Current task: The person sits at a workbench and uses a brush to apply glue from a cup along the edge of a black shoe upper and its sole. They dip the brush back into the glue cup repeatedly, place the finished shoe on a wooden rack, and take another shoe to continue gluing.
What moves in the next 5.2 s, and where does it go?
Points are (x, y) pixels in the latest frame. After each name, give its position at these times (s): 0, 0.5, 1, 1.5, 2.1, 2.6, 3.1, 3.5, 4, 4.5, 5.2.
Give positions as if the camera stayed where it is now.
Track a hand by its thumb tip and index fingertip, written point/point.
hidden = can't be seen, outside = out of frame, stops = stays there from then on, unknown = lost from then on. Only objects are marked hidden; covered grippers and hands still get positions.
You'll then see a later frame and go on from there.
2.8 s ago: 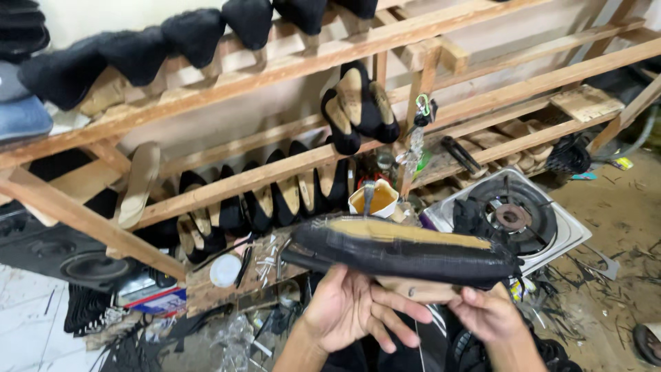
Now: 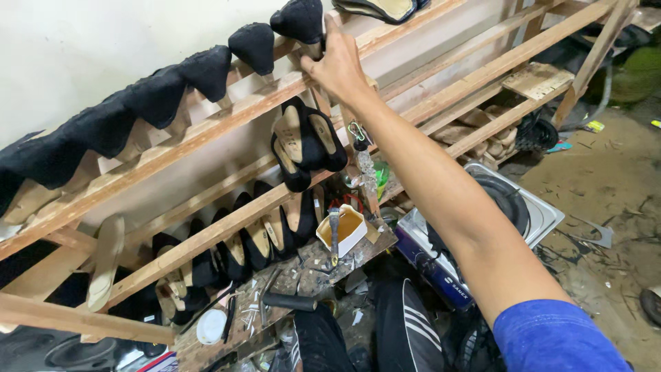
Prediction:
black shoe on wooden last: (301, 23) (301, 40) (301, 40) (301, 40) (301, 40) hidden hidden hidden hidden hidden hidden
black shoe on wooden last: (299, 133) (299, 133) (299, 133) (298, 135) (333, 246) (386, 352) outside outside outside outside outside
tan flat shoe soles: (105, 261) (105, 261) (105, 261) (105, 261) (105, 261) (105, 261) (105, 261) (91, 260) (87, 254) (254, 339) (145, 338)
right hand: (305, 55)/(328, 8) (381, 279)/(388, 248) (393, 353)/(399, 317) (396, 352)/(400, 316) (397, 326)/(390, 313) (429, 291)/(404, 298) (374, 370)/(362, 356) (385, 368)/(373, 354) (382, 364)/(370, 350) (375, 370)/(366, 360) (372, 365)/(366, 361)

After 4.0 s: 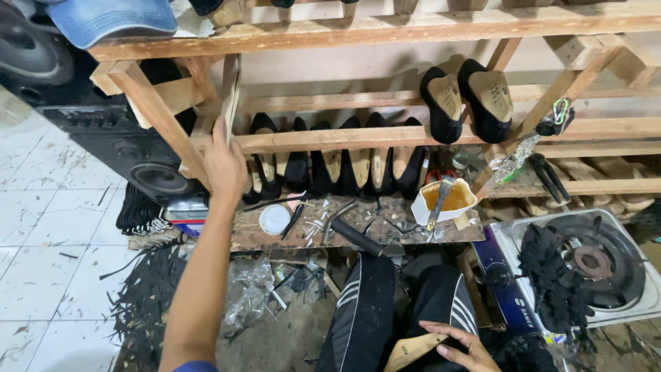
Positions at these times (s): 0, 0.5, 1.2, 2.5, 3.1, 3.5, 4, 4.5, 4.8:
black shoe on wooden last: (421, 355) (415, 367) (415, 367) (363, 340) (370, 344) (384, 335) (369, 325) (391, 305) (409, 313)
tan flat shoe soles: (229, 103) (332, 260) (235, 205) (244, 216) stops
glue brush with yellow-tipped handle: (438, 205) (438, 205) (438, 205) (442, 197) (482, 176) (456, 186) (466, 180) (545, 216) (514, 300)
left hand: (235, 139)/(223, 118) (324, 294)/(313, 279) (249, 225)/(223, 212) (340, 331)/(372, 331) (349, 329)/(374, 318) (355, 323)/(377, 297) (337, 316)/(366, 292) (365, 297)/(385, 257) (386, 318)/(390, 266)
right hand: (439, 347)/(427, 328) (434, 348)/(422, 334) (438, 343)/(427, 336) (455, 199)/(447, 191) (470, 185)/(472, 180) (458, 200)/(460, 192) (465, 198)/(471, 193) (493, 237)/(496, 226) (461, 281)/(475, 269)

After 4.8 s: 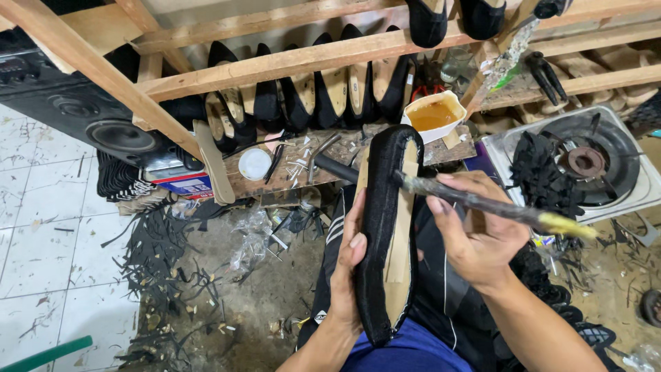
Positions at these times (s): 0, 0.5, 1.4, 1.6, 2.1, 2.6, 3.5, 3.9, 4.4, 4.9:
black shoe on wooden last: (388, 234) (388, 235) (394, 236) (392, 236) (388, 229) (392, 229) (387, 226) (395, 232) (392, 233) (366, 232)
glue brush with yellow-tipped handle: (494, 206) (498, 217) (498, 230) (491, 238) (482, 276) (482, 276) (449, 328) (511, 215) (481, 273) (455, 92)
left hand: (356, 240)/(364, 190) (365, 250)/(364, 193) (371, 252)/(372, 192) (369, 251)/(370, 192) (365, 243)/(365, 189) (367, 242)/(370, 188) (359, 239)/(364, 183) (368, 248)/(374, 188) (360, 238)/(369, 188) (329, 228)/(351, 188)
right hand: (435, 192)/(448, 176) (436, 206)/(441, 187) (444, 206)/(447, 191) (438, 213)/(441, 200) (438, 239)/(436, 229) (440, 237)/(435, 218) (422, 287)/(417, 271) (442, 233)/(443, 213) (425, 239)/(424, 227) (445, 108)/(449, 102)

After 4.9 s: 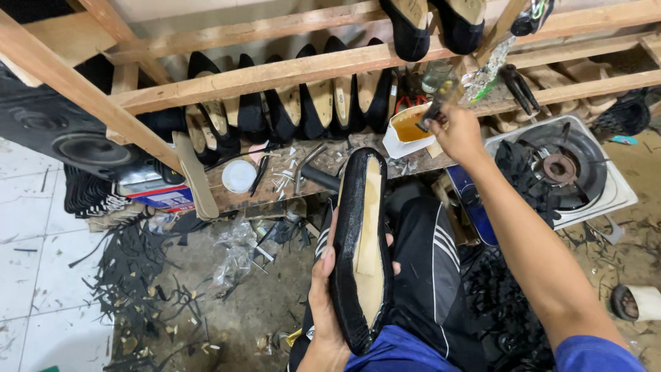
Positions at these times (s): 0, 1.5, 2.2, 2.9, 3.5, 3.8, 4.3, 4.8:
black shoe on wooden last: (362, 250) (398, 234) stops
glue brush with yellow-tipped handle: (437, 106) (502, 228) (506, 240) (501, 279) (496, 322) (491, 319) (484, 345) (486, 328)
left hand: (325, 249)/(343, 206) (370, 253)/(369, 192) (374, 254)/(368, 191) (370, 245)/(371, 191) (365, 235)/(371, 190) (367, 232)/(372, 190) (367, 226)/(374, 189) (370, 228)/(378, 189)
right hand: (428, 121)/(432, 115) (439, 228)/(440, 208) (438, 246)/(442, 224) (444, 260)/(442, 248) (435, 289)/(430, 267) (435, 288)/(428, 266) (442, 308)/(427, 285) (437, 310)/(425, 286)

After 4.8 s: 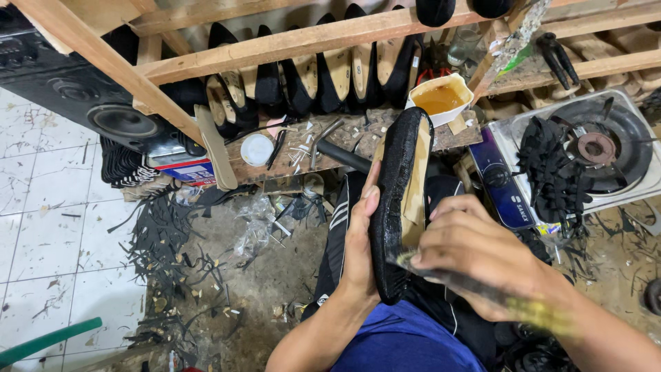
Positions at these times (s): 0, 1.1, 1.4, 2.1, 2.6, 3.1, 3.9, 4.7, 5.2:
black shoe on wooden last: (401, 205) (405, 203) (403, 203) (404, 204) (414, 200) (414, 202) (444, 208) (367, 198) (368, 201)
glue brush with yellow-tipped handle: (480, 290) (485, 174) (486, 272) (471, 307) (517, 164) (528, 140) hidden (453, 78) (464, 66)
left hand: (373, 193)/(385, 158) (380, 200)/(386, 159) (374, 199)/(384, 158) (376, 201)/(387, 159) (380, 212)/(393, 157) (381, 214)/(394, 158) (435, 259)/(423, 189) (385, 224)/(343, 182) (386, 228)/(342, 190)
right hand: (433, 272)/(421, 249) (439, 224)/(436, 204) (439, 246)/(431, 226) (427, 266)/(423, 251) (455, 209)/(452, 188) (465, 175)/(467, 158) (503, 128)/(487, 132) (451, 95)/(458, 87) (454, 97)/(464, 90)

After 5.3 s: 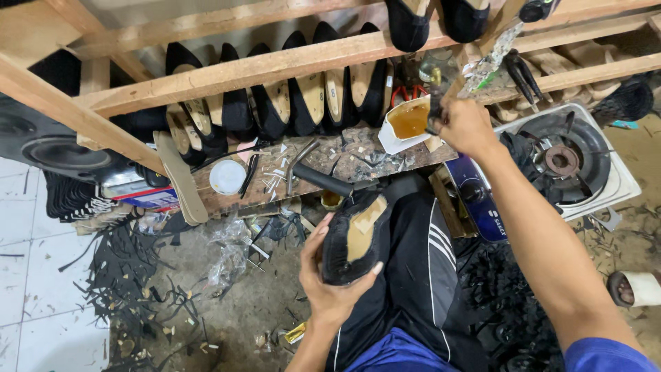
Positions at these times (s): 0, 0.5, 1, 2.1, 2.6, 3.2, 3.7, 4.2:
black shoe on wooden last: (354, 238) (412, 225) (428, 244) (429, 247) (431, 254) stops
glue brush with yellow-tipped handle: (435, 100) (533, 227) (579, 274) (585, 356) (596, 341) outside outside outside
left hand: (379, 265)/(327, 229) (432, 258)/(391, 232) (444, 276)/(413, 260) (443, 282)/(411, 254) (450, 288)/(415, 253) (453, 289)/(416, 249) (455, 291)/(419, 247) (455, 292)/(416, 244)
right hand: (434, 119)/(443, 110) (463, 229)/(474, 208) (484, 275)/(488, 255) (491, 319)/(498, 296) (507, 306)/(500, 292) (504, 304)/(494, 286) (486, 325)/(482, 306) (487, 342)/(480, 325)

